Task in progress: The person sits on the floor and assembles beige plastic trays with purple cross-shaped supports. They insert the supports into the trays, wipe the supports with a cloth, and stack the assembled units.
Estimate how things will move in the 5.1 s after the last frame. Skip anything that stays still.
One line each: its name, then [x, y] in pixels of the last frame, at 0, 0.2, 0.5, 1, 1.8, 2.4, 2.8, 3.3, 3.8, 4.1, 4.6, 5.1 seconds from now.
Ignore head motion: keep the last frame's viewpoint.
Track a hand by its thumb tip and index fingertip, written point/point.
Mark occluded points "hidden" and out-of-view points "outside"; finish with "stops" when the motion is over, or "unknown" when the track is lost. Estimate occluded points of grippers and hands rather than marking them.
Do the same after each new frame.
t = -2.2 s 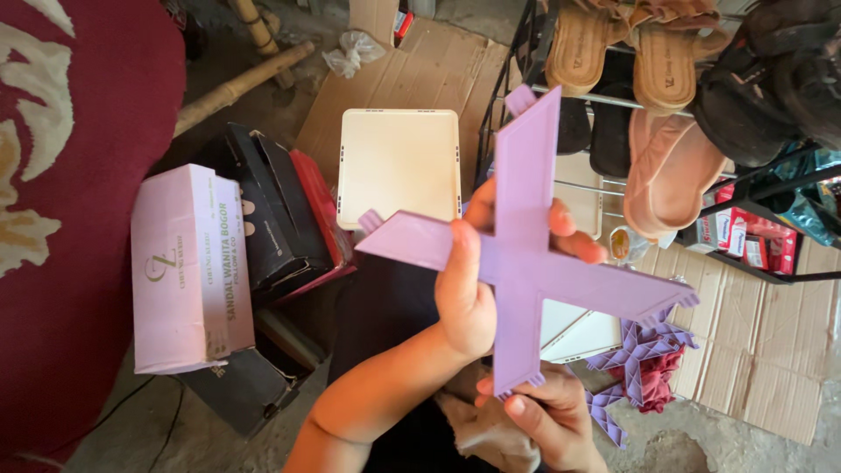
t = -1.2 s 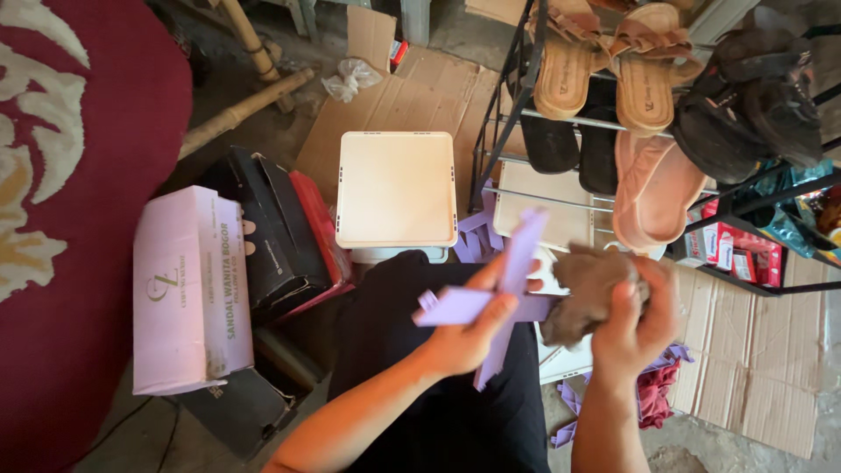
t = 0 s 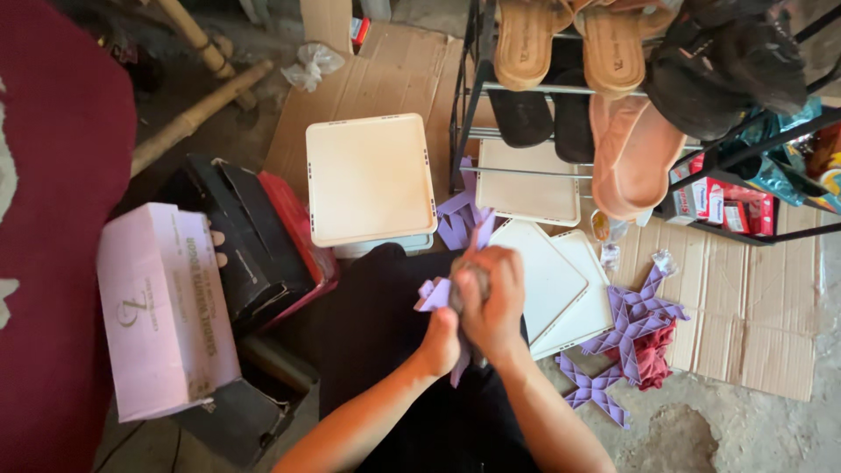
purple cross-shaped support: [457, 292] [469, 302] [464, 269] [465, 265] [460, 276] [484, 300] [445, 252] [468, 272] [433, 274] [486, 308] [468, 294] [432, 264]
grey-brown cloth: [473, 292] [495, 282] [499, 261] [509, 308] [518, 274] [531, 244] [463, 286] [536, 262] [504, 305] [541, 252] [602, 251] [471, 307]
left hand: [451, 308]/[478, 267] [475, 304]/[488, 270] [456, 264]/[483, 234] [473, 282]/[473, 225] [445, 259]/[460, 225] [464, 280]/[483, 251] [412, 234]/[432, 193] [466, 263]/[462, 218] [437, 259]/[445, 217] [496, 284]/[503, 247] [474, 286]/[474, 249] [402, 253]/[405, 189]
right hand: [460, 272]/[472, 260] [508, 225]/[516, 221] [482, 247]/[495, 238] [509, 300]/[521, 279] [536, 260]/[533, 232] [541, 203]/[551, 192] [428, 322]/[439, 300] [510, 289]/[529, 256] [508, 298]/[508, 280] [543, 276]/[567, 232] [611, 237]/[634, 212] [431, 353]/[425, 329]

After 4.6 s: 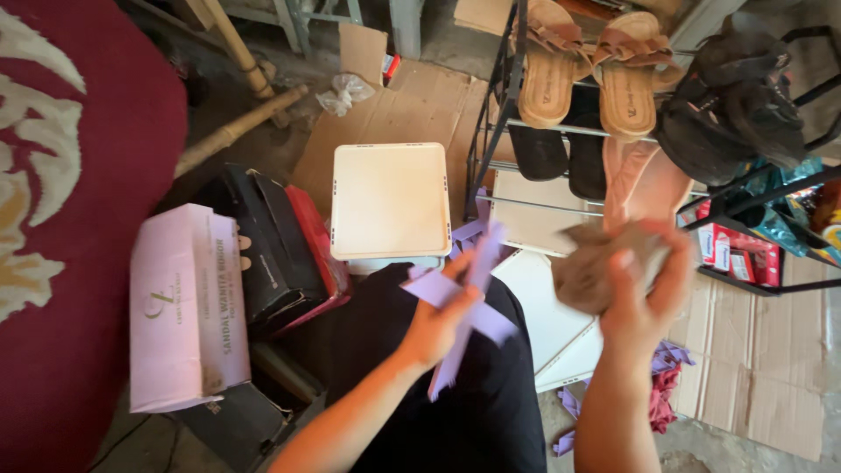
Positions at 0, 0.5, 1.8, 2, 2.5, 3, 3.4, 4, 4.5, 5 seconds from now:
purple cross-shaped support: [469, 302] [439, 268] [448, 279] [436, 272] [458, 277] [484, 300] [482, 314] [463, 271] [460, 263] [474, 298]
grey-brown cloth: [601, 267] [472, 314] [504, 277] [460, 304] [484, 333] [493, 350] [508, 278] [487, 265] [511, 263] [516, 288]
left hand: [476, 294]/[478, 259] [412, 255]/[418, 196] [430, 247]/[433, 253] [420, 236]/[424, 238] [448, 230]/[440, 236] [507, 318]/[500, 252] [494, 331]/[504, 297] [469, 259]/[479, 248] [454, 246]/[471, 225] [463, 280]/[505, 264]
right hand: [610, 253]/[633, 232] [429, 357]/[427, 331] [516, 288]/[537, 240] [457, 314]/[470, 283] [480, 336]/[480, 300] [480, 341]/[488, 328] [503, 281]/[501, 264] [481, 274]/[496, 246] [503, 283]/[521, 255] [502, 310]/[512, 279]

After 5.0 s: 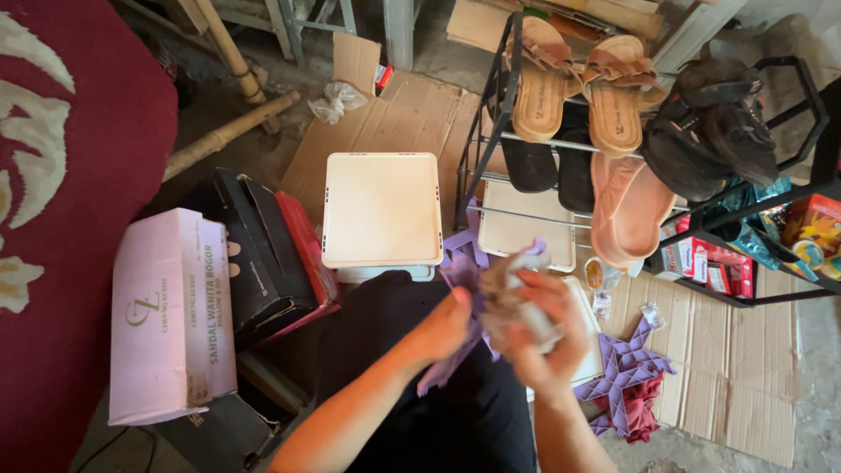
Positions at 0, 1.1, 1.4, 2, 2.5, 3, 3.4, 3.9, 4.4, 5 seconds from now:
purple cross-shaped support: [473, 309] [394, 247] [454, 267] [419, 258] [460, 292] [432, 203] [395, 186] [423, 188] [571, 161] [487, 238]
grey-brown cloth: [516, 300] [526, 311] [564, 338] [560, 333] [536, 345] hidden hidden hidden [503, 354] [503, 354]
two-tier beige tray unit with purple supports: [382, 209] [382, 209] [382, 209] [382, 209] [382, 209] [382, 209] [392, 216] [388, 183] [413, 194] [367, 217]
left hand: [464, 291]/[503, 276] [318, 241]/[396, 202] [384, 238]/[463, 223] [441, 277]/[393, 201] [476, 309]/[469, 239] [361, 208]/[346, 180] [339, 224]/[336, 229] [340, 204]/[338, 210] [322, 261]/[341, 257] [380, 289]/[382, 286]
right hand: [503, 320]/[513, 290] [525, 325]/[535, 308] [572, 340]/[580, 318] [546, 343]/[564, 325] [529, 333]/[547, 307] [471, 200]/[462, 195] [428, 181]/[422, 180] [462, 190]/[459, 182] [640, 194]/[631, 193] [532, 270]/[537, 265]

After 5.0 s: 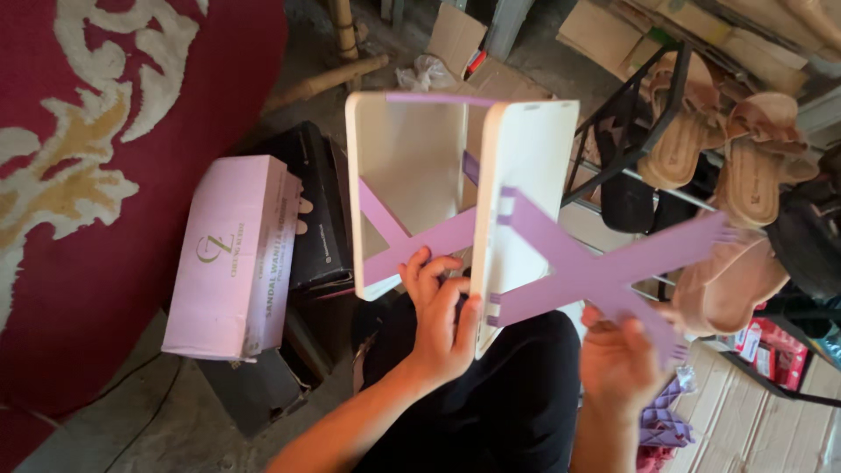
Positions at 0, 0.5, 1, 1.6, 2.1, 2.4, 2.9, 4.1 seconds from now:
purple cross-shaped support: [594, 279] [579, 318] [563, 308] [536, 329] [650, 305] [730, 244] [655, 298] hidden
two-tier beige tray unit with purple supports: [467, 217] [472, 235] [439, 239] [421, 256] [413, 219] [514, 178] [492, 242] [515, 245]
left hand: [478, 300]/[478, 296] [478, 308]/[478, 311] [467, 324]/[450, 321] [423, 266]/[427, 283] [436, 188]/[432, 196] [494, 103]/[508, 89] [419, 229]/[441, 213] [543, 297]/[560, 270]
right hand: [638, 327]/[642, 324] [621, 362]/[625, 358] [608, 338]/[599, 322] [546, 347]/[546, 333] [629, 305]/[608, 304] [698, 261]/[710, 247] [661, 333]/[668, 307] [564, 322]/[582, 286]

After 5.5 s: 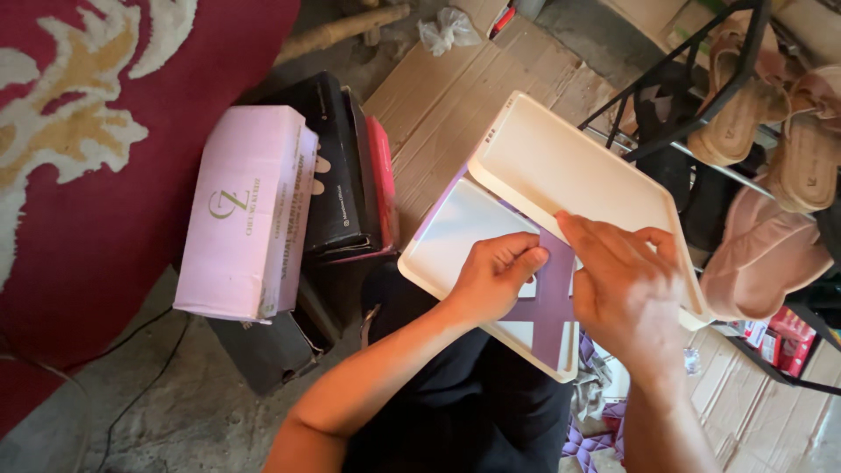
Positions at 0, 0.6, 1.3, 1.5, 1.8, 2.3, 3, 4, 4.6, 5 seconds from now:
two-tier beige tray unit with purple supports: [565, 236] [565, 241] [576, 282] [567, 272] [555, 243] [557, 242] [533, 221] [560, 233] [555, 229] [572, 228]
left hand: [544, 255]/[554, 252] [551, 258]/[552, 266] [472, 265]/[479, 244] [505, 291]/[526, 274] [535, 287]/[551, 273] [543, 289]/[555, 280] [554, 316]/[555, 302] [536, 300]/[545, 279] [550, 313]/[555, 294] [531, 280]/[525, 278]
right hand: [590, 264]/[565, 217] [560, 266]/[573, 214] [695, 287]/[703, 278] [684, 268]/[693, 256] [614, 319]/[679, 266] [584, 322]/[642, 256] [563, 275]/[576, 241] [601, 297]/[652, 237] [599, 314]/[624, 253] [559, 292]/[560, 250]

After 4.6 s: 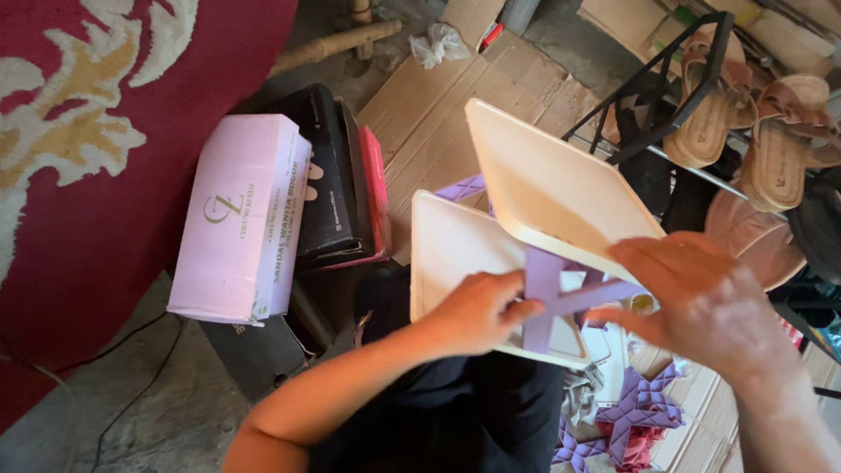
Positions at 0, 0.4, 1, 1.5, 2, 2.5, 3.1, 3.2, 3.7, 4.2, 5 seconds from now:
two-tier beige tray unit with purple supports: [545, 223] [562, 222] [566, 221] [570, 217] [590, 214] [624, 214] [634, 228] [635, 232] [639, 240] [579, 243] [597, 232]
left hand: [542, 306]/[546, 287] [522, 274]/[517, 273] [509, 272]/[516, 244] [507, 282]/[504, 258] [533, 270]/[559, 244] [553, 290]/[569, 273] [560, 315]/[585, 286] [558, 314]/[598, 290] [555, 341]/[592, 312] [490, 312]/[509, 290] [516, 287]/[536, 279]
right hand: [588, 305]/[612, 245] [549, 283]/[549, 242] [550, 278]/[544, 243] [567, 274]/[556, 254] [528, 296]/[587, 252] [546, 287]/[601, 280] [546, 299]/[606, 289] [545, 299]/[606, 287] [546, 311]/[598, 298] [595, 344]/[647, 325] [557, 349]/[600, 317]

